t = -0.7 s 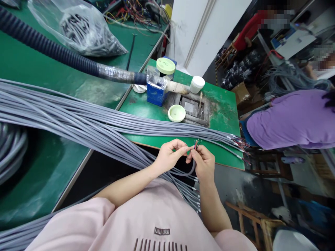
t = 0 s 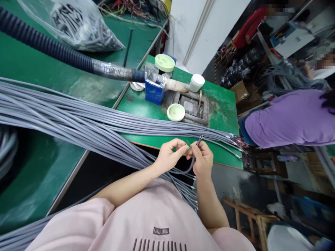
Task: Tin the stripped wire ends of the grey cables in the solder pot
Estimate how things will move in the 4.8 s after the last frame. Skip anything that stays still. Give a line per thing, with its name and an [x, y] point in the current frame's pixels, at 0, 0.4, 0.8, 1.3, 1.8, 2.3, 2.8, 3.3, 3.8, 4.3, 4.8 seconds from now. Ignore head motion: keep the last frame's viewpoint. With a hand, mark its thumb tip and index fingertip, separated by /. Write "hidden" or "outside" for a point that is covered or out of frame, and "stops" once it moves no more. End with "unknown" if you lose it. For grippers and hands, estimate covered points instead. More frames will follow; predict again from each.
grey cable with stripped wire ends: [189, 169] [188, 171] [187, 172] [189, 170] [191, 170] [191, 170] [192, 162] [195, 146] [196, 143] [196, 142] [190, 155]
left hand: [189, 146]/[186, 150] [187, 145]/[183, 144] [188, 143]/[181, 146] [189, 144]/[184, 146] [191, 146]/[184, 148] [189, 145]/[184, 148] [191, 150]/[189, 153] [178, 139]/[178, 141] [178, 141]/[178, 142] [179, 141]/[178, 142] [185, 142]/[186, 140]
right hand: [193, 144]/[191, 148] [186, 147]/[186, 155] [183, 149]/[185, 159] [190, 146]/[190, 150] [189, 146]/[188, 148] [189, 146]/[189, 148] [196, 132]/[196, 136] [197, 107]/[199, 110] [194, 108]/[193, 108] [194, 106]/[194, 108] [191, 124]/[191, 127]

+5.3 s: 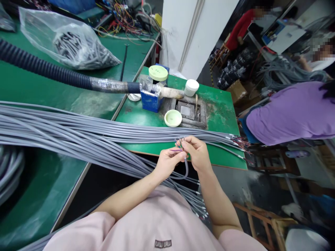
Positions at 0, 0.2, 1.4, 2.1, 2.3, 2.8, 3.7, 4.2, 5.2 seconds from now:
grey cable with stripped wire ends: [186, 174] [187, 175] [182, 178] [194, 194] hidden hidden hidden hidden hidden
grey cable with stripped wire ends: hidden hidden hidden hidden [192, 186] [202, 175] [184, 190] stops
left hand: [188, 152]/[185, 158] [188, 154]/[185, 163] [185, 150]/[183, 158] [187, 141]/[186, 137] [187, 137]/[186, 137] [190, 168]/[190, 167] [191, 161]/[186, 163] [189, 152]/[185, 152] [186, 150]/[183, 152]
right hand: [182, 142]/[180, 145] [180, 145]/[181, 147] [184, 162]/[183, 169] [213, 198]/[217, 212] [203, 189]/[199, 194] [224, 153]/[214, 149] [186, 166]/[184, 174] [187, 167]/[182, 172] [185, 167]/[181, 172]

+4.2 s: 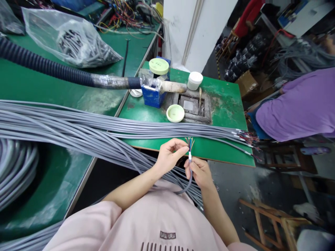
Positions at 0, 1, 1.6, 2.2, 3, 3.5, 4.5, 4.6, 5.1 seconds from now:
grey cable with stripped wire ends: [186, 189] [184, 187] [184, 187] [184, 186] [186, 173] [187, 158] [190, 151] stops
left hand: [190, 148]/[186, 147] [187, 146]/[184, 148] [187, 145]/[183, 147] [189, 145]/[182, 147] [187, 147]/[183, 150] [165, 133]/[165, 134] stops
right hand: [189, 162]/[184, 167] [187, 163]/[183, 168] [187, 162]/[183, 166] [187, 162]/[182, 165] [191, 149]/[188, 153] [181, 112]/[186, 119] [188, 102]/[191, 107] [192, 101]/[194, 105] [193, 104]/[193, 106]

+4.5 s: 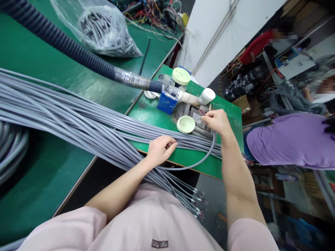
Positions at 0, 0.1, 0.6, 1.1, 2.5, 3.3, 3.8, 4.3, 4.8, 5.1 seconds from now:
grey cable with stripped wire ends: [195, 165] [195, 163] [192, 162] [194, 163] [193, 163] [196, 167] [189, 190] [190, 190] [188, 194] [192, 199]
left hand: [176, 143]/[175, 145] [176, 143]/[175, 145] [176, 143]/[174, 145] [176, 143]/[174, 145] [176, 143]/[175, 145] [176, 143]/[175, 145] [192, 155]/[189, 151] [197, 163]/[196, 159] [205, 175]/[201, 176] [208, 185]/[204, 185]
right hand: [202, 117]/[203, 122] [204, 116]/[206, 121] [202, 118]/[202, 120] [203, 116]/[205, 121] [203, 118]/[204, 122] [205, 120]/[206, 125] [193, 151]/[193, 161] [199, 163]/[198, 152] [201, 173]/[199, 165] [206, 169]/[205, 170]

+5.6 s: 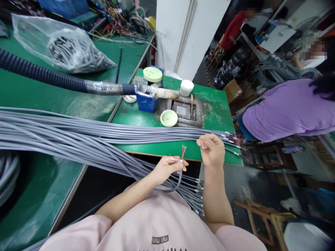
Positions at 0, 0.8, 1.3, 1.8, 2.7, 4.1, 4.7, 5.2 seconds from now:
grey cable with stripped wire ends: [177, 186] [175, 187] [187, 185] [195, 165] [183, 162] [188, 137] [184, 135] [195, 146]
left hand: [185, 163]/[187, 165] [172, 152]/[177, 154] [167, 152]/[174, 145] [170, 148]/[174, 143] [167, 145]/[171, 143] [167, 146]/[171, 144] [167, 146]/[171, 143] [179, 174]/[188, 176]
right hand: [201, 137]/[203, 145] [184, 151]/[179, 144] [187, 144]/[185, 134] [194, 106]/[190, 103] [171, 110]/[170, 113] [193, 92]/[190, 96] [187, 95]/[186, 99] [199, 97]/[193, 98]

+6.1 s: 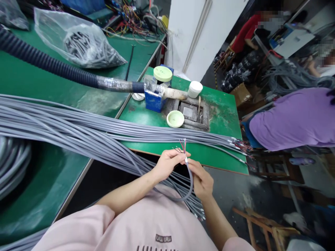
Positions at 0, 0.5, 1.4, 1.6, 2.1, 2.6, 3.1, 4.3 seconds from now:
grey cable with stripped wire ends: [190, 191] [183, 186] [180, 185] [183, 186] [188, 194] hidden hidden hidden
grey cable with stripped wire ends: hidden hidden hidden hidden hidden [192, 148] [189, 169] [181, 191]
left hand: [187, 155]/[185, 163] [193, 161]/[191, 167] [193, 162]/[187, 170] [197, 165]/[192, 173] [178, 135]/[178, 131] [181, 151]/[180, 150] [189, 155]/[190, 153] [200, 164]/[195, 163]
right hand: [193, 172]/[188, 166] [188, 168]/[186, 178] [184, 171]/[183, 179] [188, 175]/[186, 180] [205, 199]/[207, 212] [223, 148]/[210, 141] [188, 175]/[181, 170] [199, 170]/[192, 177]

